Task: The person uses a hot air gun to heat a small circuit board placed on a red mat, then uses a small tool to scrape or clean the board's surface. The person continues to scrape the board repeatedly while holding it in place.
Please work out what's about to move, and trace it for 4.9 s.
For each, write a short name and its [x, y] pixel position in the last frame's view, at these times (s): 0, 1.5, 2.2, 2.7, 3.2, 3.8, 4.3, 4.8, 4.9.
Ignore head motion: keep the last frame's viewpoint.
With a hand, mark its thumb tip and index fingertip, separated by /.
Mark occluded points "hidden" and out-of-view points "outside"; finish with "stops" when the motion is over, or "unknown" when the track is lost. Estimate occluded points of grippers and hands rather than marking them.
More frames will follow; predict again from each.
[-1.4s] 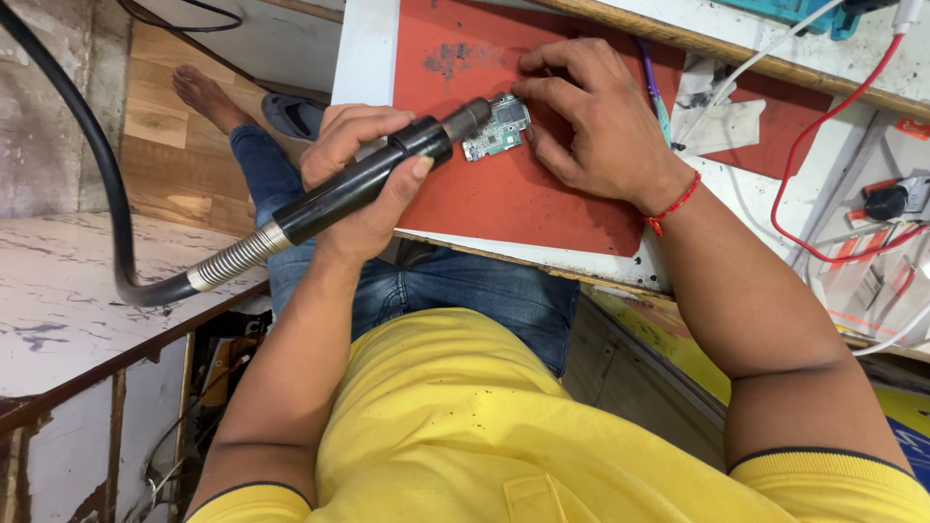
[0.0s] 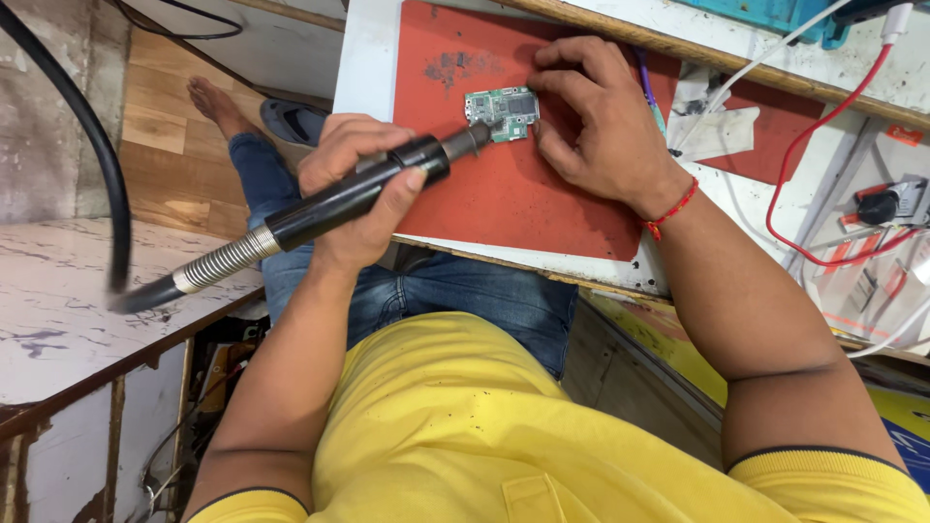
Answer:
black hot air gun with hose: [356, 193] [356, 190] [359, 190] [359, 187] [359, 197] [393, 202] [364, 205] [366, 195] [369, 206]
small green circuit board: [501, 113] [510, 126] [504, 132] [494, 131] [488, 128] [496, 133] [498, 123] [498, 129] [494, 121]
left hand: [429, 175]/[410, 148] [416, 157]/[391, 128] [426, 166]/[404, 135] [430, 172]/[407, 136] [442, 190]/[424, 151] [462, 201]/[440, 151] [439, 195]/[422, 159] [436, 175]/[409, 140] [445, 200]/[426, 161]
right hand: [542, 126]/[535, 81] [534, 152]/[515, 96] [548, 137]/[526, 101] [533, 143]/[522, 104] [538, 139]/[523, 100] [546, 137]/[521, 100] [543, 132]/[528, 94] stops

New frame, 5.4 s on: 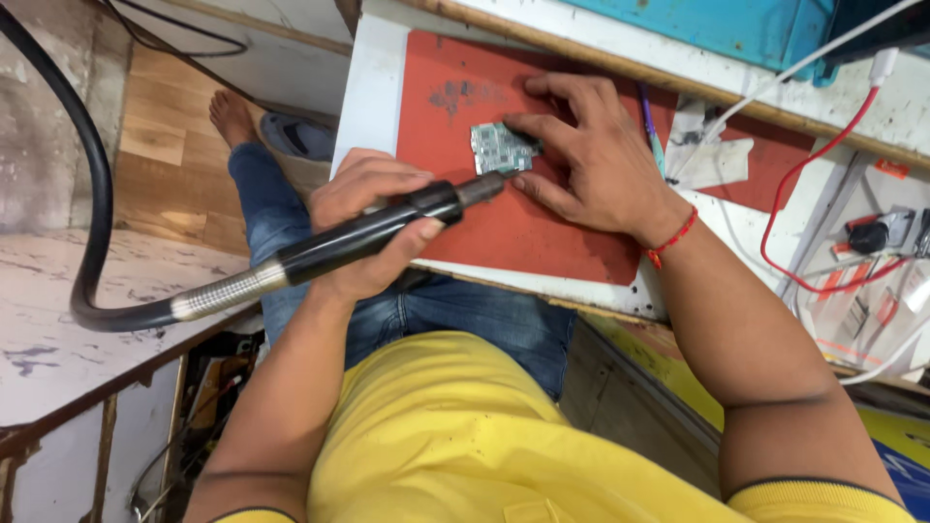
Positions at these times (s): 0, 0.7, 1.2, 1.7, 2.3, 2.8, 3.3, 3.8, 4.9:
black hot air gun with hose: [369, 232] [341, 224] [341, 228] [353, 230] [352, 224] [347, 232] [353, 231] [370, 238] [353, 237]
small green circuit board: [504, 147] [505, 161] [505, 163] [502, 157] [503, 164] [496, 162] [491, 161] stops
left hand: [436, 224]/[419, 188] [401, 197]/[379, 165] [404, 201]/[388, 174] [421, 211]/[402, 180] [416, 195]/[391, 166] [418, 211]/[390, 172] [430, 219]/[405, 179] [443, 228]/[427, 187] [428, 229]/[407, 191]
right hand: [522, 184]/[516, 126] [538, 183]/[522, 131] [538, 183]/[523, 136] [533, 180]/[520, 133] [537, 184]/[520, 136] [538, 169]/[521, 130] [530, 168]/[525, 130] stops

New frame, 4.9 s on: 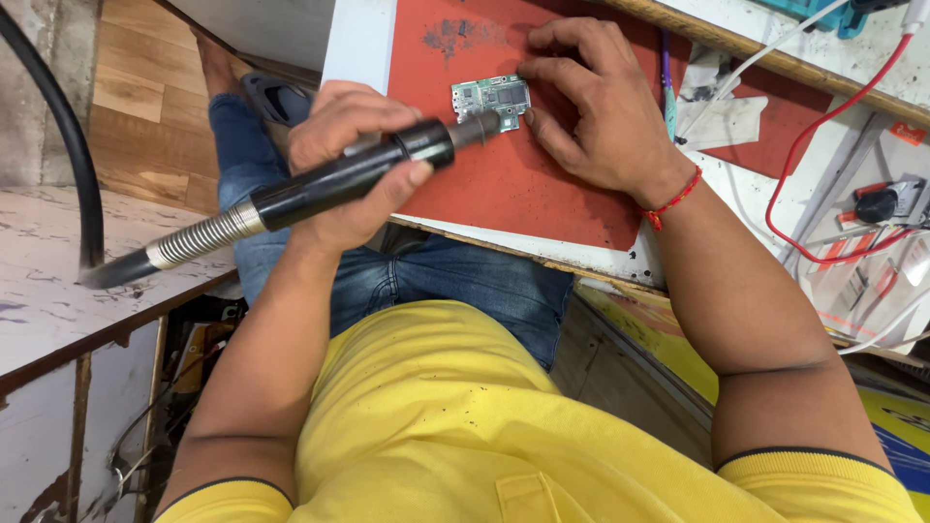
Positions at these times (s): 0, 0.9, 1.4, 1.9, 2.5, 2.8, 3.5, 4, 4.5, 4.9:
black hot air gun with hose: [350, 176] [326, 159] [326, 159] [339, 175] [352, 168] [350, 168] [369, 183] [349, 182] stops
small green circuit board: [491, 103] [505, 86] [507, 80] [498, 88] [493, 116] [491, 118] [489, 109] [499, 105] [511, 99] [511, 98]
left hand: [431, 171]/[410, 128] [400, 126]/[373, 89] [400, 134]/[369, 100] [421, 172]/[401, 128] [424, 144]/[395, 108] [435, 159]/[411, 125] [449, 177]/[427, 135] [425, 165]/[402, 123] [415, 150]/[388, 117] [417, 154]/[393, 121]
right hand: [534, 117]/[530, 76] [530, 121]/[529, 63] [539, 114]/[535, 57] [550, 105]/[540, 65] [540, 126]/[525, 81] [537, 127]/[526, 85] [538, 125]/[527, 84] [542, 113]/[538, 73] [532, 125]/[535, 69] [537, 123]/[534, 66]

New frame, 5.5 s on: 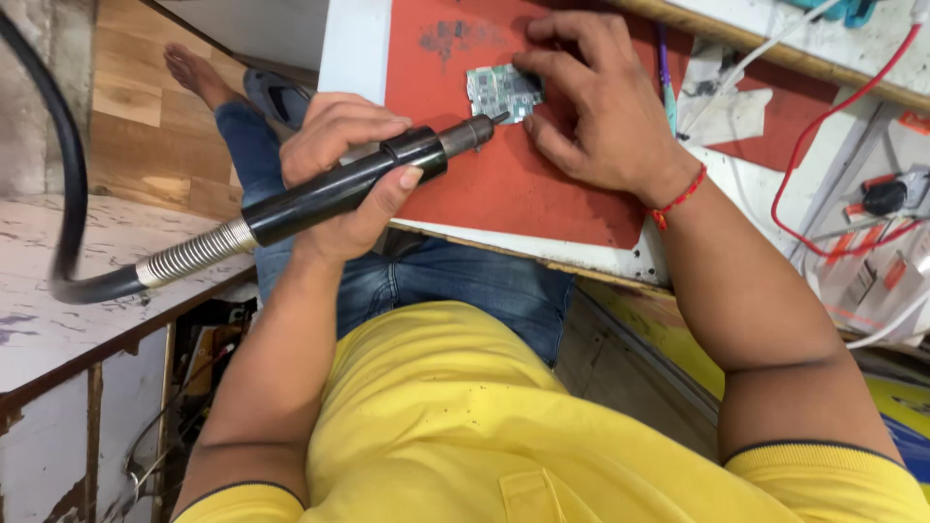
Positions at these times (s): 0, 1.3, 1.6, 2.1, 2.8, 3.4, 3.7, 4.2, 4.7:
black hot air gun with hose: [343, 187] [339, 174] [348, 187] [357, 189] [365, 192] [362, 172] [365, 185] [360, 181] [352, 169]
small green circuit board: [504, 93] [504, 107] [498, 109] [494, 111] [493, 112] [495, 125] [493, 119] [498, 105] [498, 107]
left hand: [422, 168]/[399, 130] [407, 150]/[384, 113] [431, 177]/[408, 140] [440, 187]/[415, 138] [442, 181]/[415, 134] [432, 153]/[406, 112] [440, 179]/[420, 138] [430, 167]/[408, 130] [420, 145]/[390, 109]
right hand: [543, 119]/[531, 64] [538, 110]/[538, 71] [543, 112]/[536, 73] [539, 119]/[530, 78] [541, 118]/[530, 79] [538, 126]/[530, 89] [541, 129]/[529, 89] [537, 116]/[534, 68] [541, 114]/[536, 67]

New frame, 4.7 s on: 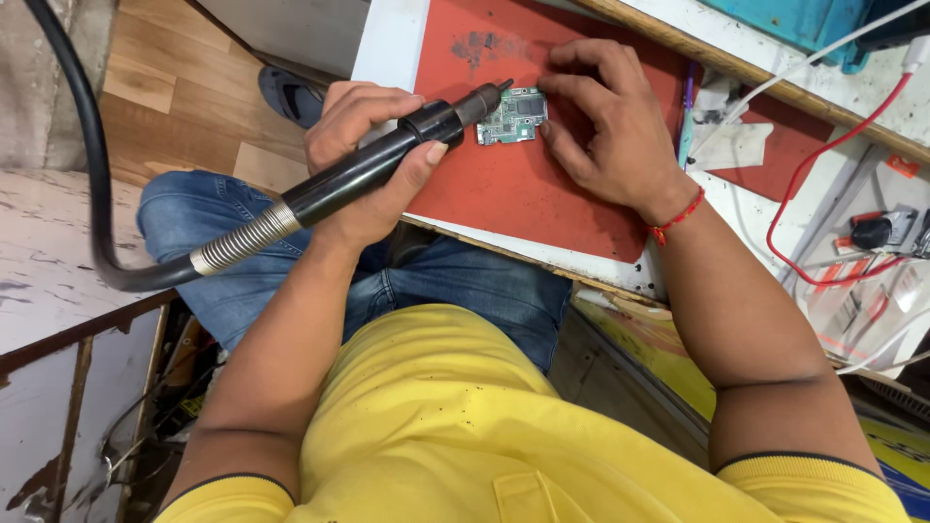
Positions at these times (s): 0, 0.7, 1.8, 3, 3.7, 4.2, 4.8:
left hand: [438, 145]/[411, 110] [442, 158]/[418, 123] [451, 166]/[430, 130] [447, 158]/[421, 130] [439, 153]/[415, 122] [422, 133]/[394, 101] [440, 162]/[416, 127]

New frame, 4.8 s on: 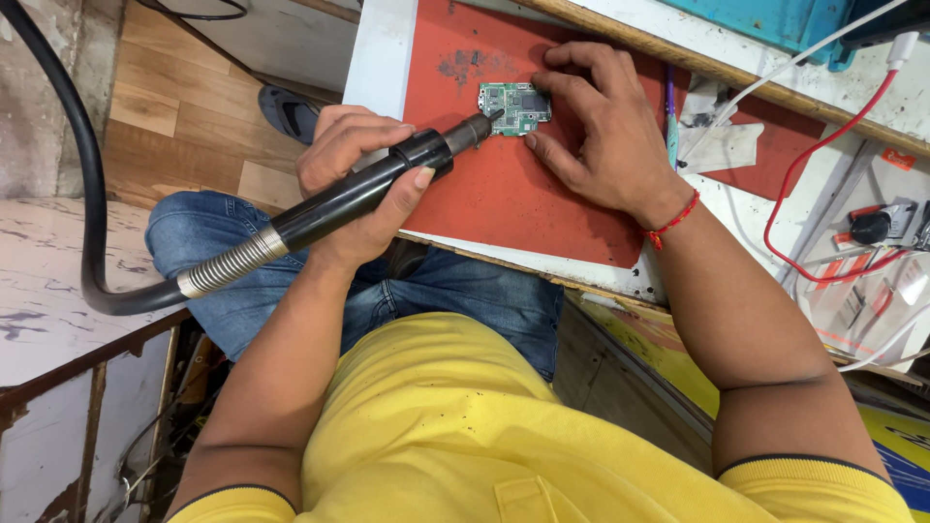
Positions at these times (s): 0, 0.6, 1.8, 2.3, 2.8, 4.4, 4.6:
black hot air gun with hose: [360, 190] [369, 200] [366, 193] [375, 196] [383, 201] [402, 210] [429, 189]
left hand: [434, 171]/[409, 138] [440, 179]/[415, 145] [438, 171]/[411, 136] [451, 190]/[428, 149] [455, 194]/[427, 148] [467, 200]/[438, 155] [447, 208]/[422, 133]
right hand: [537, 137]/[540, 75] [536, 137]/[543, 79] [537, 140]/[543, 85] [535, 149]/[531, 96] [532, 150]/[533, 98] [495, 213]/[498, 119] [492, 192]/[485, 124]

